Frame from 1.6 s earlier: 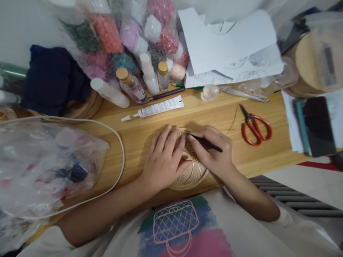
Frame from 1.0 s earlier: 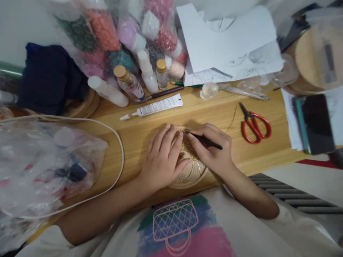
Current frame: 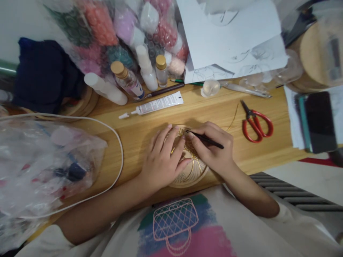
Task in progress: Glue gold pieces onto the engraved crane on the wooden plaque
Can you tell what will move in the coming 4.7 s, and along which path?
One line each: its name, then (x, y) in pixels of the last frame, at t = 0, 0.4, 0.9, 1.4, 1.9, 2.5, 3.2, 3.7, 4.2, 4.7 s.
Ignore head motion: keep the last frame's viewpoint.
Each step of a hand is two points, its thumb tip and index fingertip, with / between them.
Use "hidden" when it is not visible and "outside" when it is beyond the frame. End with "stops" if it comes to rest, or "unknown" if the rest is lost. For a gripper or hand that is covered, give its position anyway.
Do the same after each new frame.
left hand: (189, 157)/(184, 139) (190, 157)/(184, 139) (190, 157)/(184, 139) (189, 156)/(185, 139) (187, 157)/(187, 145) (190, 157)/(186, 139) (190, 157)/(185, 139) (188, 158)/(186, 142) (191, 159)/(186, 141) (186, 157)/(186, 146)

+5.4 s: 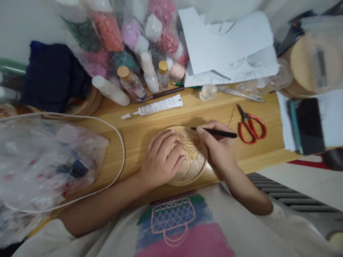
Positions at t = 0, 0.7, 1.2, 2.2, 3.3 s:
black tweezers: (214, 132) (216, 128) (226, 130) (230, 133) hidden
right hand: (197, 129)/(198, 132) (202, 126)/(202, 128) (211, 128)/(211, 131) (211, 127)/(210, 130) unknown

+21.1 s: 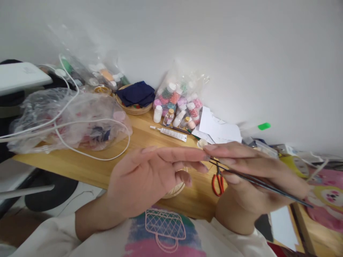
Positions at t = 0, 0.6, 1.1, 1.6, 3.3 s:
left hand: (158, 145)/(204, 154) (156, 150)/(200, 155) (157, 151)/(204, 158) (158, 152)/(202, 158) (156, 151)/(196, 157)
right hand: (217, 171)/(215, 166) (215, 172)/(212, 168) (218, 171)/(219, 162) (225, 176)/(217, 169) (212, 174)/(215, 166)

